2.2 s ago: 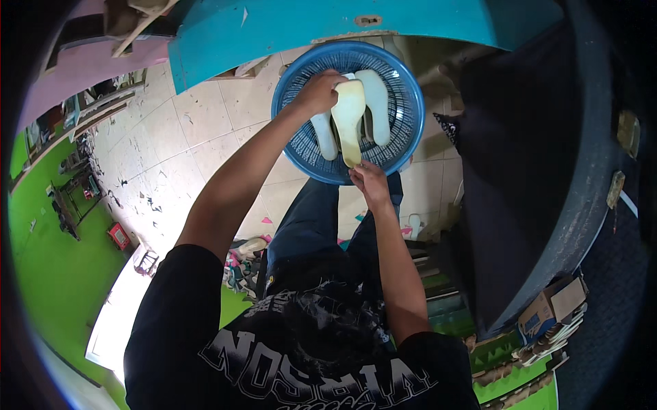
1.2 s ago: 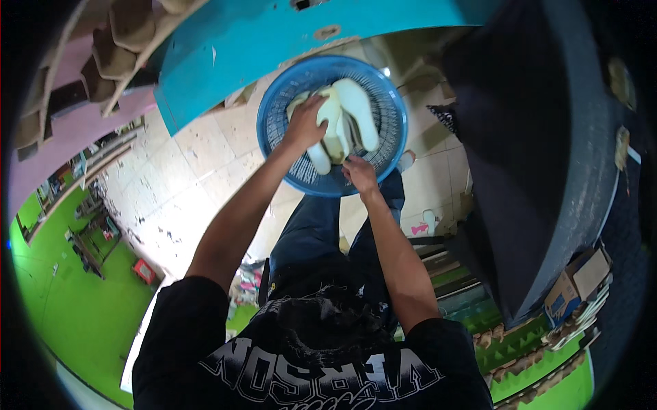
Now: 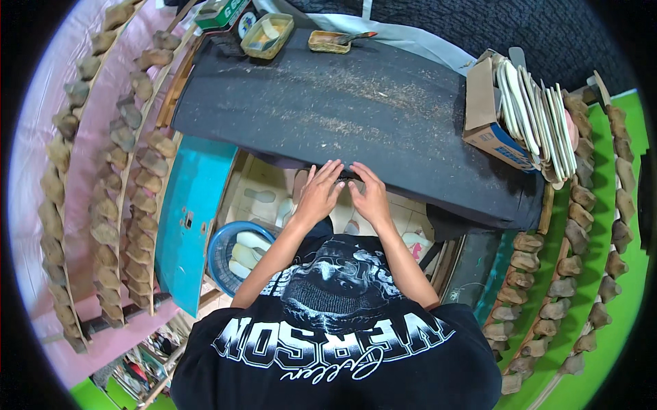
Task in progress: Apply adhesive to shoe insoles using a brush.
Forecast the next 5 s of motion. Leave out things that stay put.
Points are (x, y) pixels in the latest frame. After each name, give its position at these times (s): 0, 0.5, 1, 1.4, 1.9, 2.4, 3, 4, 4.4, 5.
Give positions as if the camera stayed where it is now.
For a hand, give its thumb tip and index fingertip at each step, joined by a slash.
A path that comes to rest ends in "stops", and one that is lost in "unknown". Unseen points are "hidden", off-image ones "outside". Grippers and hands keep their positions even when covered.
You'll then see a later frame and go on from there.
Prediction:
pink printed insole: hidden hidden hidden (528, 106) (528, 106) (534, 113) (456, 99) (327, 119) (323, 113) (323, 113)
red-tipped glue brush: (354, 38) (354, 38) (354, 38) (354, 38) (354, 38) (354, 38) (354, 38) (354, 38) (354, 38) (334, 30)
left hand: (340, 185)/(341, 165) (352, 145)/(357, 124) (363, 137)/(366, 114) (399, 140)/(407, 124) (511, 95)/(515, 87) (512, 77)/(521, 74) (407, 71)/(397, 58) (292, 110)/(294, 109) (293, 97)/(287, 96) (322, 59)/(314, 40)
right hand: (352, 182)/(352, 167) (367, 152)/(380, 132) (371, 151)/(381, 129) (408, 176)/(413, 160) (529, 174)/(536, 170) (533, 165)/(540, 159) (481, 139)/(499, 131) (378, 130)/(373, 130) (372, 110)/(380, 115) (335, 35)/(338, 36)

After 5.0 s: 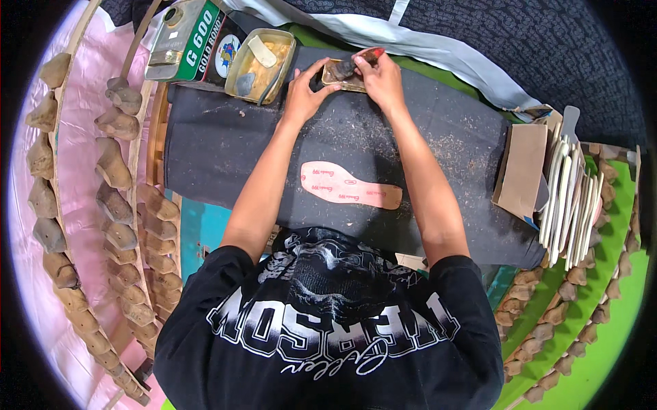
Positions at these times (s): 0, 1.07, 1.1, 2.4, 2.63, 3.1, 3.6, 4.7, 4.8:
pink printed insole: (349, 188) (349, 188) (349, 188) (368, 194) stops
red-tipped glue brush: (360, 61) (403, 175) (397, 182) (430, 192) (444, 195) (443, 197) (431, 208) (434, 183) (446, 181)
left hand: (340, 89)/(327, 59) (327, 101)/(308, 71) (327, 117)/(310, 84) unknown
right hand: (358, 59)/(361, 59) (409, 167)/(409, 165) (402, 172)/(403, 170) (429, 185)/(438, 181) (440, 188)/(448, 185) (439, 192)/(441, 187) (425, 204)/(427, 198) (436, 176)/(439, 172) (436, 174)/(439, 172)

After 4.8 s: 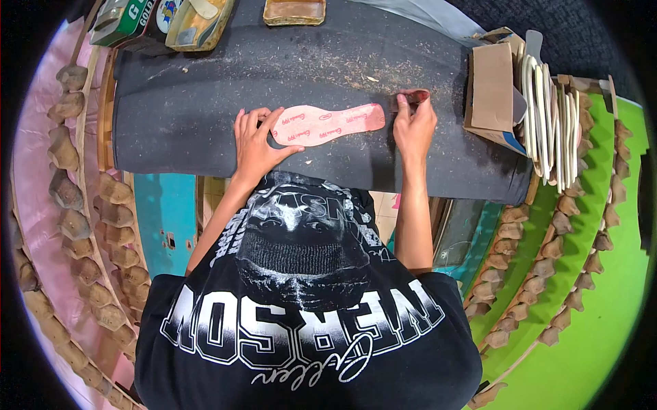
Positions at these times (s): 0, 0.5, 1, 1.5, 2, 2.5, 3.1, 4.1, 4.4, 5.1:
pink printed insole: (326, 124) (326, 123) (331, 115) (328, 109) (331, 107) (335, 110) (345, 111) (338, 117) (345, 115) (348, 113)
red-tipped glue brush: (410, 98) (396, 114) (390, 111) (367, 40) outside (372, 82) (333, 108) (347, 94) (325, 100) (296, 126)
left hand: (300, 149)/(281, 109) (302, 151)/(284, 110) (307, 139)/(288, 100) (308, 133)/(289, 94) (306, 133)/(288, 91) (305, 136)/(292, 95) (306, 141)/(301, 104) (308, 141)/(294, 89) stops
right hand: (398, 97)/(400, 94) (383, 112)/(387, 105) (386, 110)/(388, 104) (356, 37)/(362, 34) outside (360, 78)/(366, 75) (331, 108)/(334, 103) (339, 90)/(343, 88) (319, 98)/(324, 95) (302, 126)/(300, 118)

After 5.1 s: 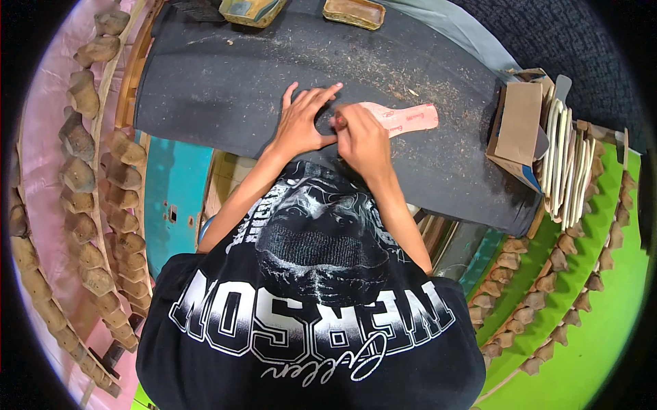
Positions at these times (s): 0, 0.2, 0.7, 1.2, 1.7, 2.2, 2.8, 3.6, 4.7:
pink printed insole: (389, 120) (388, 120) (385, 118) (390, 118) (430, 107) (436, 108) (428, 114) (377, 126) (377, 120)
red-tipped glue brush: (338, 121) (381, 106) (388, 116) (357, 131) (424, 127) (415, 114) (418, 128) (380, 141) (353, 120)
left hand: (342, 138)/(342, 84) (341, 140)/(343, 84) (332, 114)/(337, 99) (333, 117)/(337, 111) (339, 117)/(342, 109) (398, 121)/(410, 84) (389, 138)/(412, 93) (332, 152)/(351, 109) (328, 148)/(335, 103)
right hand: (344, 122)/(344, 114) (370, 103)/(372, 103) (378, 116)/(381, 113) (357, 134)/(357, 128) (423, 120)/(429, 117) (423, 120)/(424, 107) (417, 127)/(420, 121) (379, 145)/(380, 139) (350, 123)/(355, 115)

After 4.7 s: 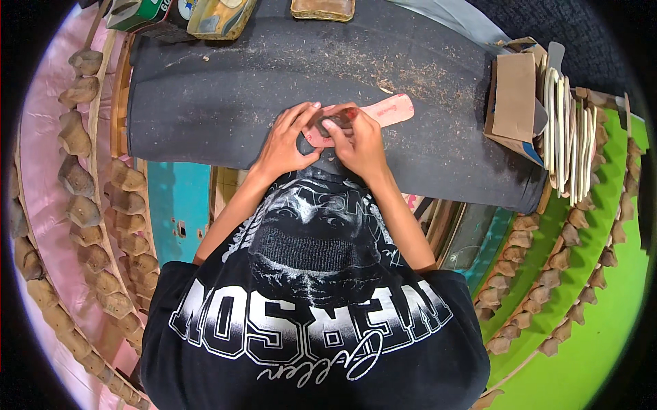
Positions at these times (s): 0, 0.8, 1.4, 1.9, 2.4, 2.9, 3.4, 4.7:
pink printed insole: (361, 115) (344, 109) (338, 110) (348, 112) (348, 111) (343, 113) (347, 107) (349, 111)
red-tipped glue brush: (337, 119) outside (362, 99) (403, 113) (425, 104) (358, 97) (304, 126) (423, 94)
left hand: (318, 149)/(318, 104) (308, 134)/(302, 91) (310, 135)/(302, 91) (311, 138)/(306, 93) (311, 138)/(306, 94) (312, 139)/(303, 93) (313, 139)/(300, 92) (314, 139)/(308, 91)
right hand: (335, 122)/(339, 113) outside (353, 100)/(359, 97) (382, 110)/(387, 109) (409, 102)/(411, 100) (348, 93)/(354, 90) (319, 123)/(313, 112) (420, 92)/(423, 89)

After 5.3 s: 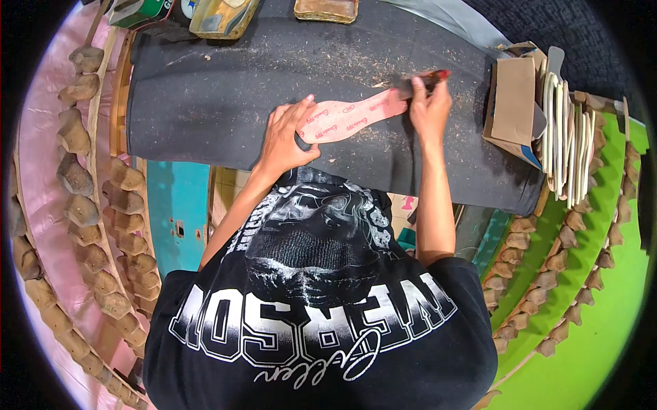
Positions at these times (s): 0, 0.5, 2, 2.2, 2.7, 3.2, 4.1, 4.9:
red-tipped glue brush: (421, 83) (425, 80) hidden (424, 100) (418, 96) (348, 112) (370, 4) (367, 13)
left hand: (314, 143)/(312, 93) (314, 143)/(313, 94) (315, 143)/(314, 97) (315, 143)/(314, 96) (314, 143)/(311, 94) (316, 143)/(311, 92) (321, 52)/(308, 11) (313, 152)/(313, 106)
right hand: (413, 78)/(419, 75) (419, 74)/(423, 76) (325, 146)/(321, 136) (407, 99)/(409, 97) (395, 97)/(399, 93) (338, 116)/(340, 106) outside/(373, 0) (407, 113)/(406, 94)

